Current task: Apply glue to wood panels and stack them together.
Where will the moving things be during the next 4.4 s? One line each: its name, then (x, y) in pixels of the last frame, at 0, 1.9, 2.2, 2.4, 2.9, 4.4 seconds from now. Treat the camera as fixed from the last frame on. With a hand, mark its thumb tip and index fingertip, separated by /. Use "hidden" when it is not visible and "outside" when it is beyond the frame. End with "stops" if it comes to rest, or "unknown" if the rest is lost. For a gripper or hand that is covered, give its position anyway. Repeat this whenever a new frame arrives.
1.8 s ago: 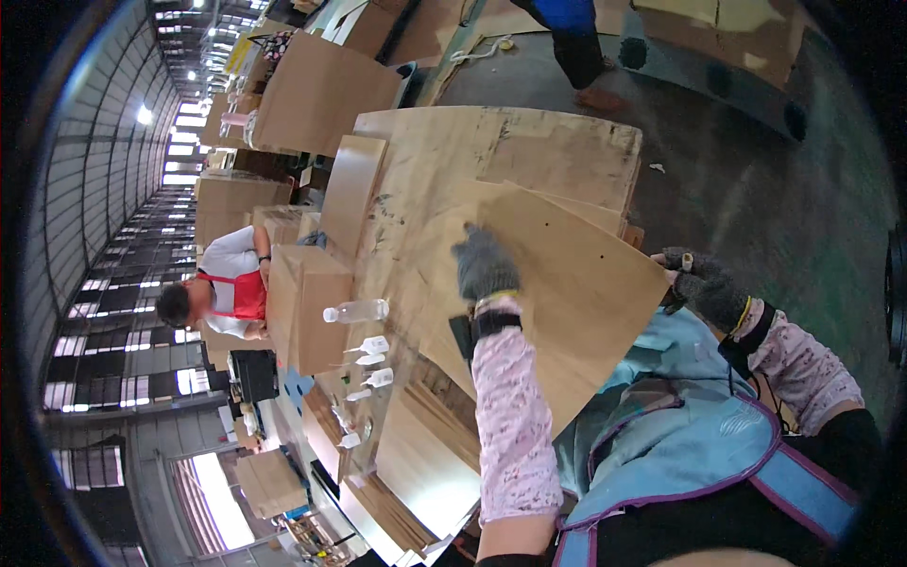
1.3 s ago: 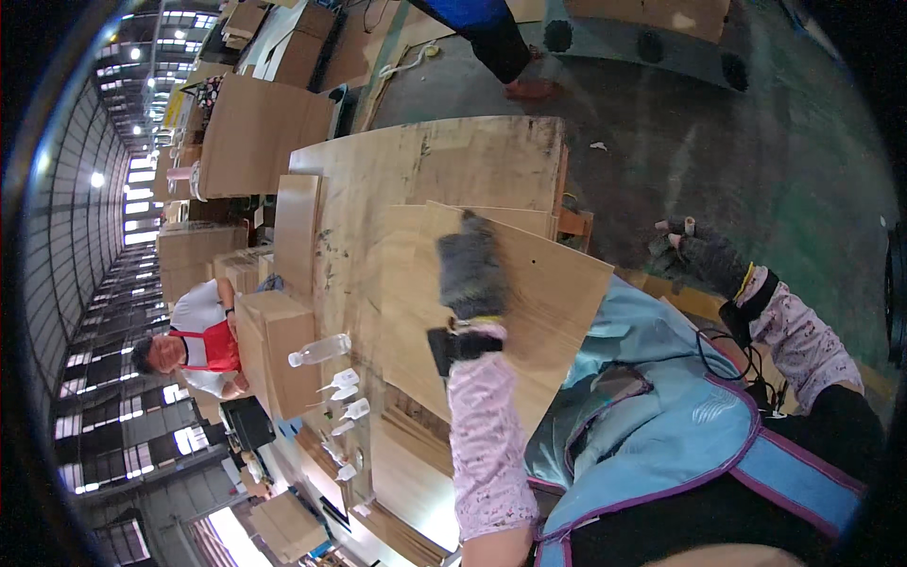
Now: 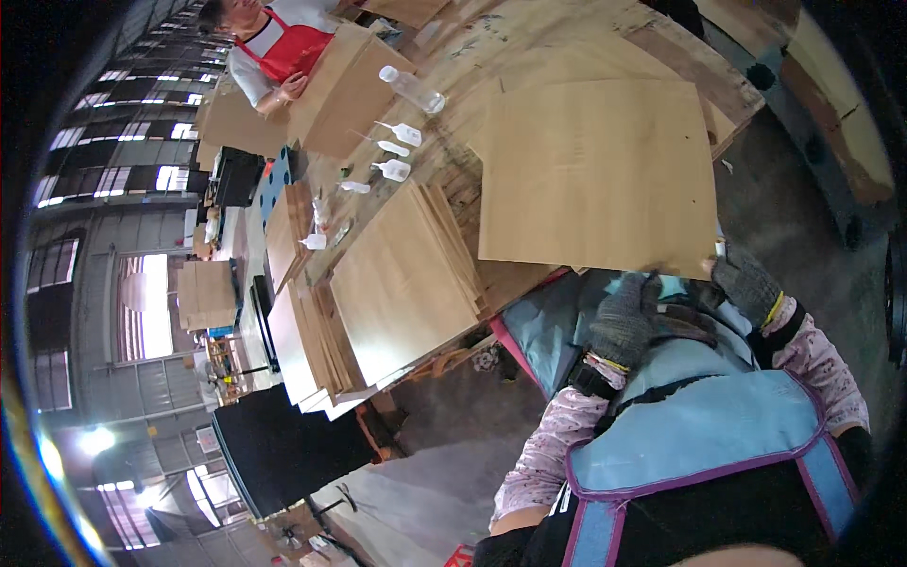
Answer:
thin wood panel with drilled holes: (595, 177) (391, 299) stops
thin wood panel with drilled holes: hidden (593, 140) (593, 140) (593, 140) (593, 140) (605, 171)
small flat scraper blade: hidden hidden (375, 419) (389, 410) (492, 312) hidden
small white filler stick: (720, 248) hidden (523, 315) (610, 255) (767, 130) hidden
left hand: (654, 290)/(644, 274) (391, 379)/(391, 384) (390, 388)/(392, 386) (416, 389)/(391, 395) (512, 321)/(515, 313) (538, 264)/(517, 250)
right hand: (712, 266)/(704, 253) (477, 299)/(477, 291) (533, 306)/(534, 299) (663, 177)/(655, 174) (751, 137)/(746, 124) (750, 193)/(749, 173)

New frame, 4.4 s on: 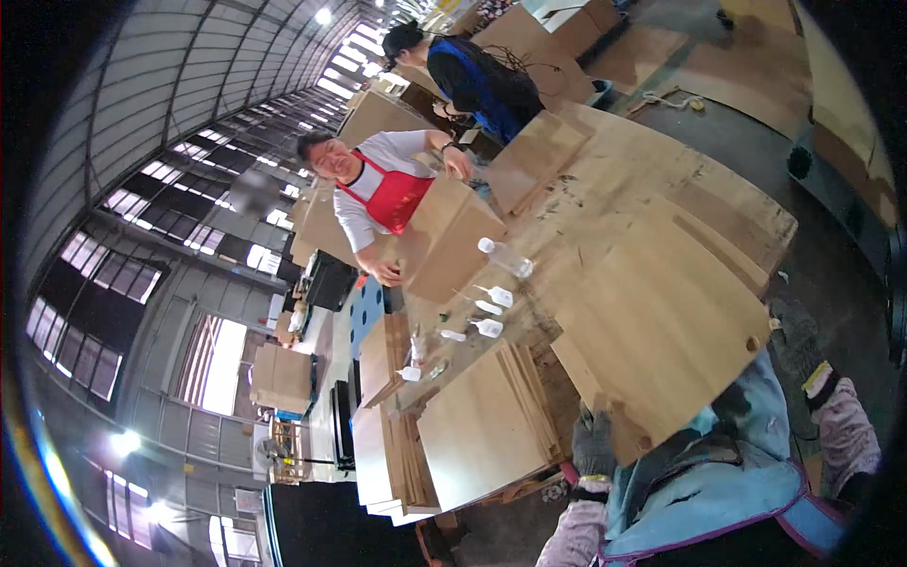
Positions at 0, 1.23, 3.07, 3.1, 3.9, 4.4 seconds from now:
thin wood panel with drilled holes: (663, 329) (645, 324) (672, 344) (672, 342) (678, 337) (641, 346)
small white filler stick: hidden hidden (738, 372) (741, 372) (733, 396) (764, 382)
left hand: (607, 409)/(591, 397) (543, 398)/(526, 379) (632, 450)/(634, 447) (639, 448)/(639, 445) (557, 348)/(546, 338) (610, 293)/(605, 269)
right hand: (778, 325)/(778, 306) (746, 271)/(737, 250) (724, 398)/(723, 381) (726, 395)/(726, 380) (723, 406)/(723, 402) (759, 389)/(753, 382)

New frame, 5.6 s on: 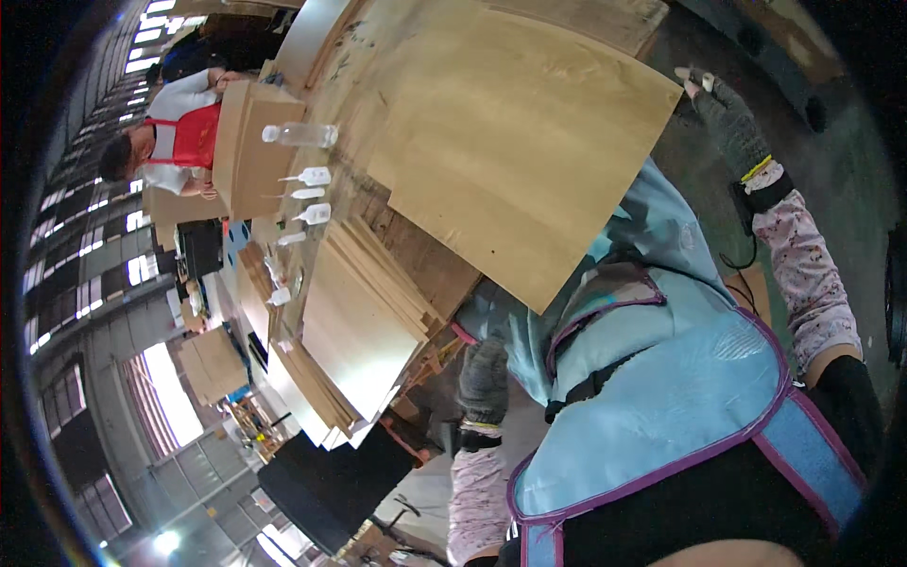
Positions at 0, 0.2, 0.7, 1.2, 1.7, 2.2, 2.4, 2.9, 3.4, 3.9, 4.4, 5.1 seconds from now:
thin wood panel with drilled holes: (531, 156) (531, 152) (515, 134) (463, 217) (372, 345) (354, 351) (352, 343) (345, 341) stops
thin wood panel with drilled holes: hidden hidden hidden (493, 121) (493, 121) (493, 121) (493, 121) (493, 121) (491, 127) (497, 111) (503, 99) (518, 54)
small flat scraper blade: hidden (476, 313) (483, 261) (445, 342) (394, 426) hidden hidden hidden hidden hidden hidden hidden
small white filler stick: (707, 82) (704, 94) (713, 97) (645, 117) (467, 277) (459, 317) (484, 296) (656, 125) (607, 132) (619, 143) (606, 160) (658, 140)
left hand: (500, 354)/(494, 336) (496, 329)/(484, 314) (516, 267)/(497, 257) (468, 346)/(475, 351) (403, 425)/(409, 421) (405, 385)/(395, 379) (394, 384)/(386, 378) (443, 372)/(443, 361) (480, 244)/(482, 249) (363, 170)/(361, 170) (429, 94)/(419, 86) (540, 46)/(540, 18)
right hand: (692, 93)/(680, 79) (691, 99)/(677, 89) (699, 106)/(689, 92) (621, 139)/(619, 124) (462, 302)/(470, 286) (465, 336)/(466, 328) (483, 318)/(479, 317) (624, 142)/(622, 142) (595, 119)/(583, 102) (605, 128)/(589, 114) (601, 150)/(596, 139) (649, 130)/(629, 125)

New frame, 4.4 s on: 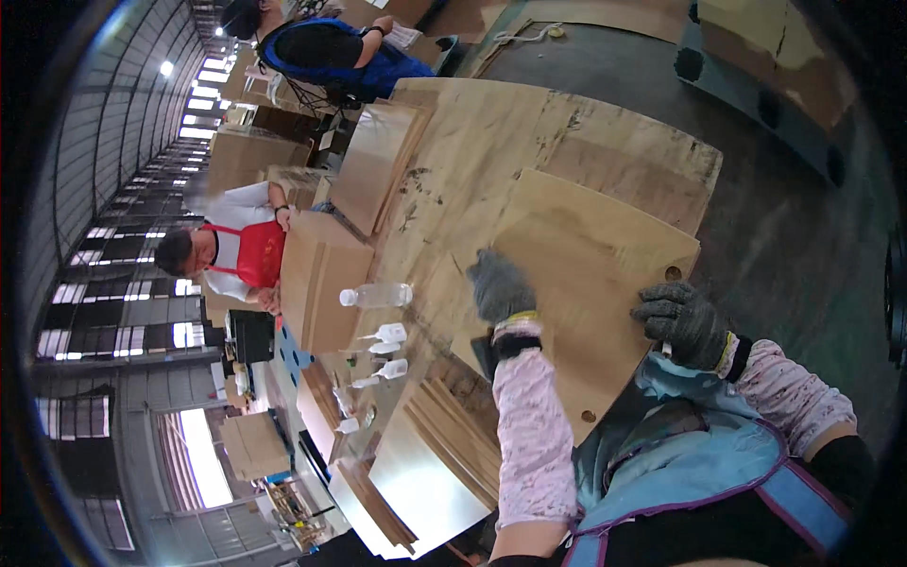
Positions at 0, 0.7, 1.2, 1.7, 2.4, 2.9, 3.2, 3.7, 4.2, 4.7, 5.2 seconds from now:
thin wood panel with drilled holes: (581, 291) (606, 286) (605, 303) (597, 329) (597, 329) (597, 329) (576, 334) (563, 343) (523, 346) (515, 381) (620, 452)
small flat scraper blade: hidden hidden hidden hidden hidden hidden (461, 382) (475, 394) (434, 438) (469, 446) (500, 452)
small white filler stick: (666, 349) (710, 342) (797, 292) (782, 303) (755, 293) (753, 246) hidden hidden hidden (702, 223) (825, 330)
left hand: (507, 261)/(498, 252) (611, 224)/(610, 193) (670, 259)/(686, 237) (597, 392)/(611, 379) (632, 373)/(640, 358) (550, 297)/(543, 283) (477, 374)/(468, 374) (490, 389)/(491, 389) (456, 431)/(442, 423) (454, 456)/(443, 443) (506, 489)/(508, 468)
right hand: (662, 337)/(659, 331) (704, 339)/(688, 325) (777, 284)/(774, 274) (759, 298)/(755, 286) (737, 289)/(729, 280) (735, 243)/(730, 230) (650, 239)/(640, 212) (638, 256)/(641, 233) (621, 234)/(620, 209) (666, 224)/(649, 194) (777, 324)/(767, 288)

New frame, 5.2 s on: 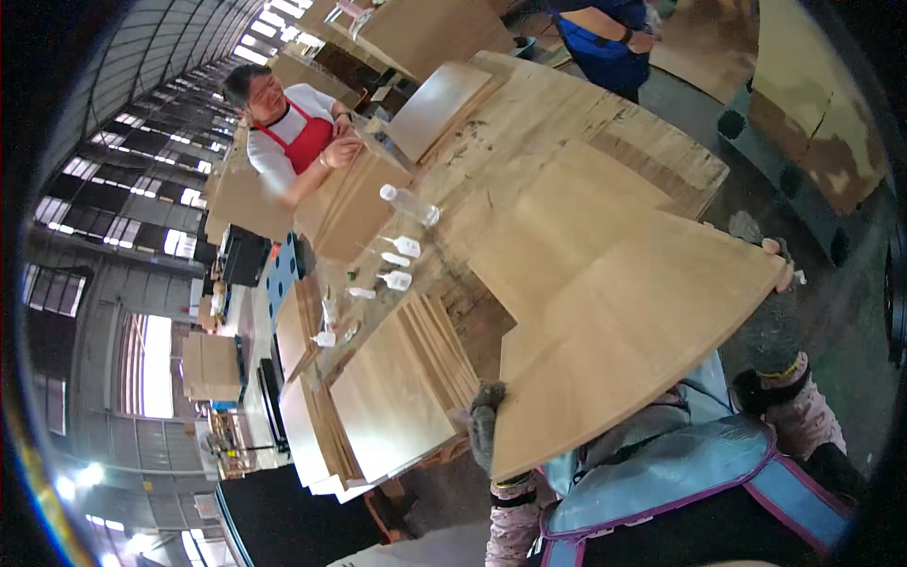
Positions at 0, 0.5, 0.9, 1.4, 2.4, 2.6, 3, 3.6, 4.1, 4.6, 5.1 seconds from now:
thin wood panel with drilled holes: (624, 333) (594, 304) (589, 308) (594, 306) (582, 301) (564, 318) (438, 405) (389, 412) stops
thin wood panel with drilled holes: (567, 220) (567, 220) (567, 220) (567, 220) (567, 220) (567, 220) (567, 220) (567, 220) (567, 220) (567, 220) (574, 257)
small flat scraper blade: (478, 379) (504, 395) (500, 435) (514, 428) (542, 412) (521, 420) (417, 494) (376, 499) (410, 501) hidden hidden
small white filler stick: (798, 276) (744, 280) (748, 279) (752, 277) (725, 264) (725, 260) (556, 340) hidden hidden (647, 296) hidden
left hand: (480, 411)/(487, 390) (517, 392)/(515, 376) (519, 430)/(517, 419) (550, 431)/(539, 418) (558, 415)/(552, 404) (542, 424)/(540, 416) (428, 491)/(436, 485) (376, 486)/(380, 480) (415, 494)/(415, 486) (531, 420)/(542, 413) (530, 344)/(530, 343)
right hand: (755, 262)/(747, 242) (715, 294)/(714, 279) (730, 278)/(722, 274) (732, 282)/(730, 276) (714, 276)/(709, 275) (711, 289)/(706, 274) (552, 358)/(551, 351) (473, 416)/(469, 397) (545, 415)/(543, 405) (641, 310)/(643, 303) (676, 245)/(673, 232)

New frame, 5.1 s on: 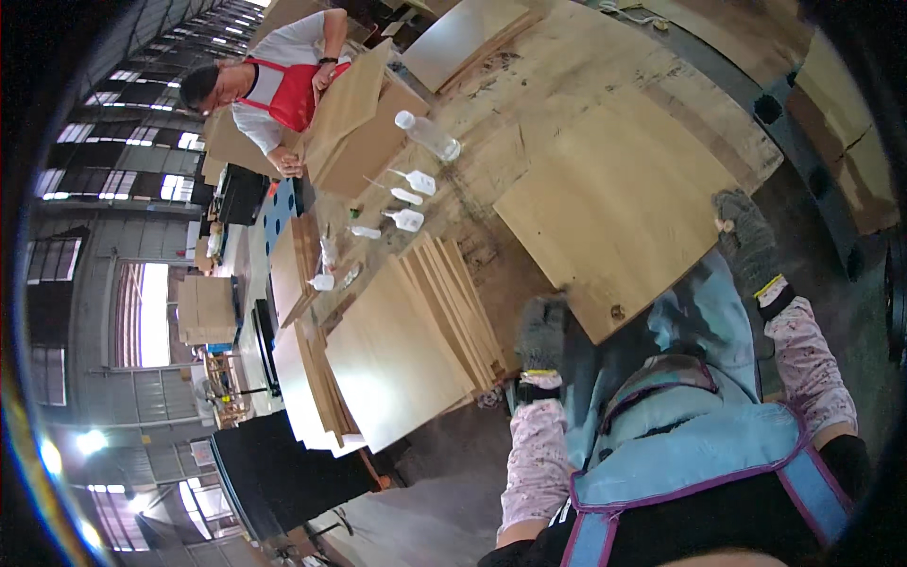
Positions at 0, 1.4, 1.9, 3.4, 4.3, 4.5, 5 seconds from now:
thin wood panel with drilled holes: (616, 213) (639, 197) (621, 210) (624, 206) (628, 258) stops
small flat scraper blade: hidden hidden hidden (481, 326) (522, 394) (533, 389) (560, 376)
small white filler stick: hidden hidden hidden hidden (784, 236) (771, 242) (764, 244)
left hand: (560, 302)/(559, 301) (728, 252)/(743, 231) (518, 245)/(513, 243) (458, 294)/(461, 272) (539, 393)/(537, 383) (550, 398)/(549, 388) (577, 375)/(578, 369)
right hand: (728, 221)/(726, 207) (813, 251)/(813, 241) (704, 182)/(706, 171) (755, 172)/(746, 157) (772, 247)/(767, 228) (760, 257)/(751, 239) (752, 250)/(740, 252)

